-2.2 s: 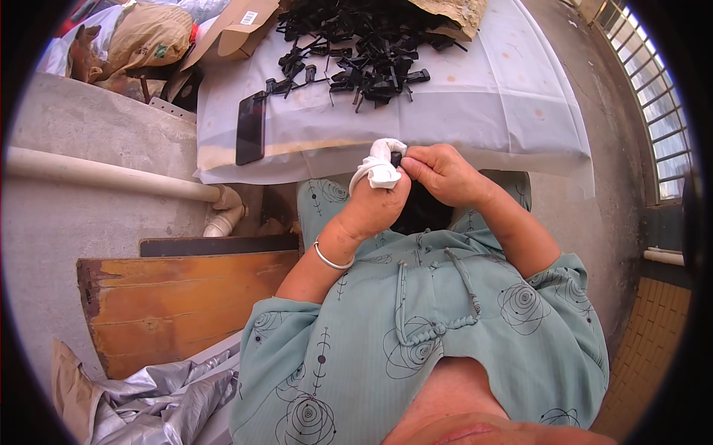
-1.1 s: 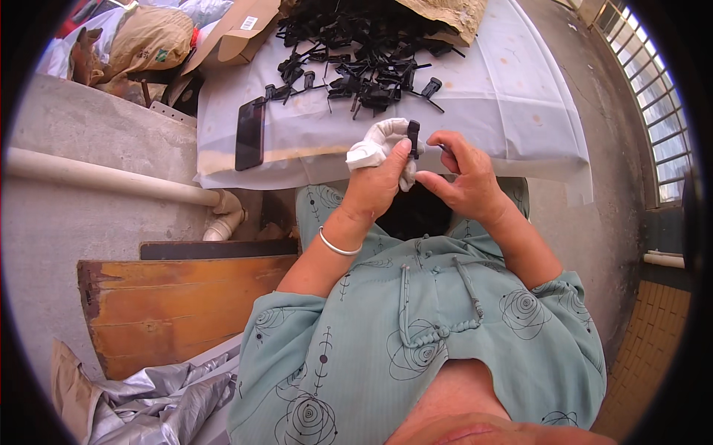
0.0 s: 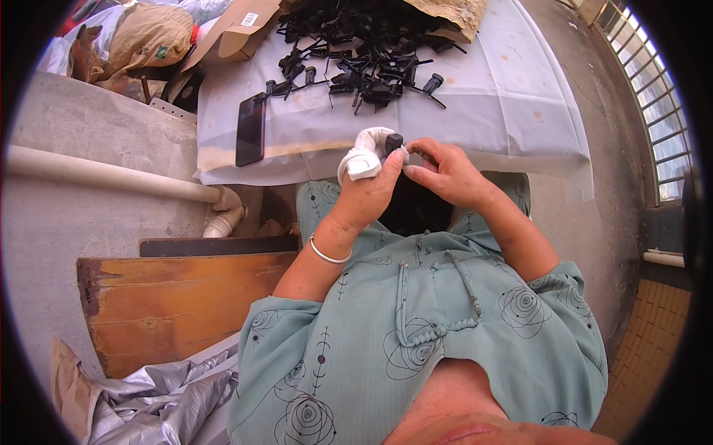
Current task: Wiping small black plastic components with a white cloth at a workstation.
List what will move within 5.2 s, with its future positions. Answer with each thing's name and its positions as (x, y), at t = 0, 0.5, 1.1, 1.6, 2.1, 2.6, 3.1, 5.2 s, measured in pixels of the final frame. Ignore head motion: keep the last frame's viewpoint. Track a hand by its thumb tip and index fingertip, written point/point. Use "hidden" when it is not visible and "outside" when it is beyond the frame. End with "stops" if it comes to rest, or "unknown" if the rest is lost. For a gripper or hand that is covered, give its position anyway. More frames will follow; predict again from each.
black plastic component: (393, 144) (401, 159) (395, 161) (395, 164) hidden hidden hidden hidden
black plastic component: (432, 83) (432, 83) (432, 83) (422, 115) (404, 144) (416, 155) (401, 163) (394, 168)
left hand: (400, 153)/(394, 139) (405, 173)/(413, 150) (405, 172)/(402, 151) (398, 151)/(405, 144) (389, 147)/(400, 131) (408, 170)/(412, 147) (410, 177)/(405, 150) (396, 179)/(402, 160)
right hand: (412, 159)/(412, 155) (413, 159)/(420, 157) (407, 157)/(415, 162) (440, 135)/(443, 132) (424, 172)/(428, 162) (404, 186)/(411, 172) (420, 159)/(429, 167) (402, 174)/(407, 184)

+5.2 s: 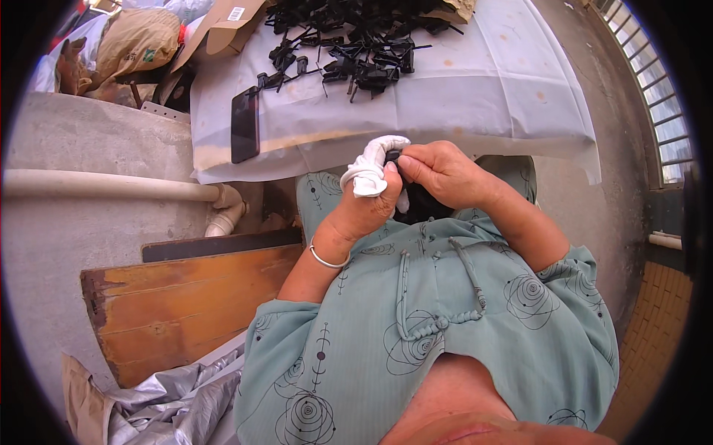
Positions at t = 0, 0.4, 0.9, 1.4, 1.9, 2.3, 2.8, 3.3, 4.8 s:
black plastic component: hidden hidden (385, 89) (393, 130) (393, 139) (386, 134) (389, 146) (384, 148) (361, 160)
left hand: (396, 167)/(402, 147) (397, 168)/(398, 151) (365, 138)/(368, 127) (396, 142)/(392, 126) (399, 156)/(395, 137) (395, 146)/(384, 122) (395, 155)/(402, 136) (390, 155)/(388, 140) (363, 159)/(369, 147)
right hand: (403, 162)/(408, 172) (398, 147)/(407, 150) (398, 95)/(396, 84) (410, 152)/(404, 132) (401, 145)/(409, 152) (403, 142)/(406, 145) (406, 149)/(410, 145) (390, 153)/(398, 161) (383, 134)/(394, 136)

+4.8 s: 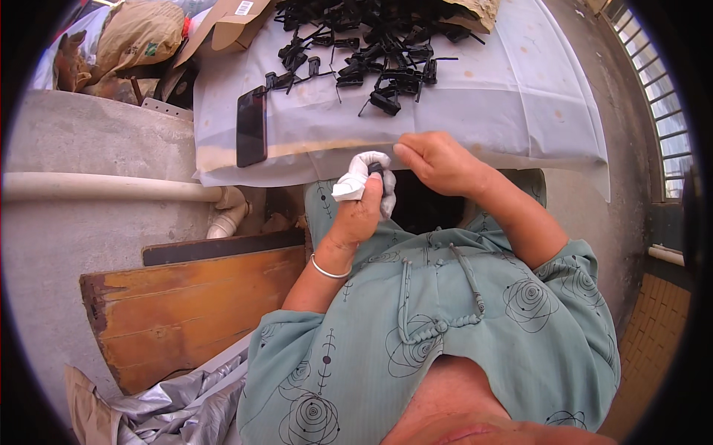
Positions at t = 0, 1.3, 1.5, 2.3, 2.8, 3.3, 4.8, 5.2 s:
black plastic component: hidden (422, 113) (418, 120) (416, 153) (408, 161) (411, 153) hidden hidden
black plastic component: hidden hidden hidden (405, 129) (405, 129) (405, 129) (411, 135) (412, 149)
left hand: (378, 169)/(384, 157) (427, 125)/(419, 118) (426, 131)/(414, 124) (422, 170)/(418, 145) (412, 163)/(410, 142) (415, 161)/(408, 139) (389, 155)/(395, 134) (414, 157)/(413, 141)
right hand: (400, 144)/(410, 147) (418, 158)/(415, 138) (418, 165)/(418, 155) (431, 162)/(438, 173) (415, 150)/(414, 171) (421, 152)/(422, 174) (414, 146)/(420, 129) (421, 178)/(425, 157)

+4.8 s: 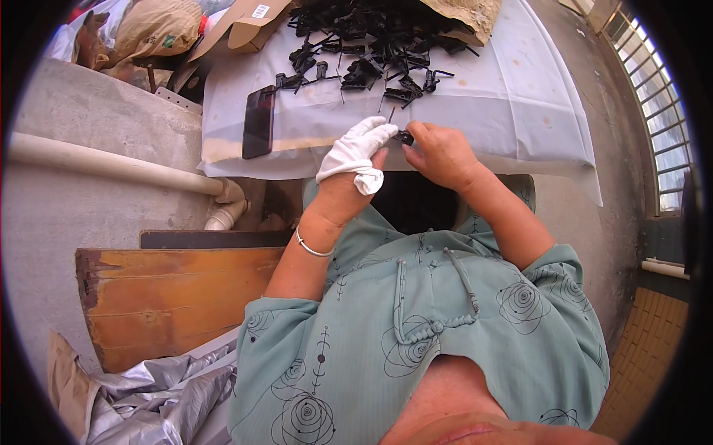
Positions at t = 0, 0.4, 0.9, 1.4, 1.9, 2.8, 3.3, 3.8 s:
black plastic component: (405, 137) (405, 145) (410, 150) (404, 147) (401, 156) (401, 158) hidden hidden
black plastic component: (410, 86) (410, 86) (410, 86) (410, 86) (410, 86) (410, 86) (411, 98) (418, 134)
left hand: (384, 153)/(390, 133) (407, 155)/(407, 141) (413, 165)/(411, 146) (412, 156)/(406, 141) (407, 167)/(414, 146) (407, 170)/(408, 152) (404, 125)/(393, 109) (420, 150)/(421, 130)
right hand: (408, 147)/(414, 132) (412, 173)/(416, 153) (414, 154)/(417, 166) (418, 148)/(416, 159) (415, 163)/(420, 153) (412, 151)/(416, 158) (435, 116)/(432, 108) (423, 132)/(429, 138)

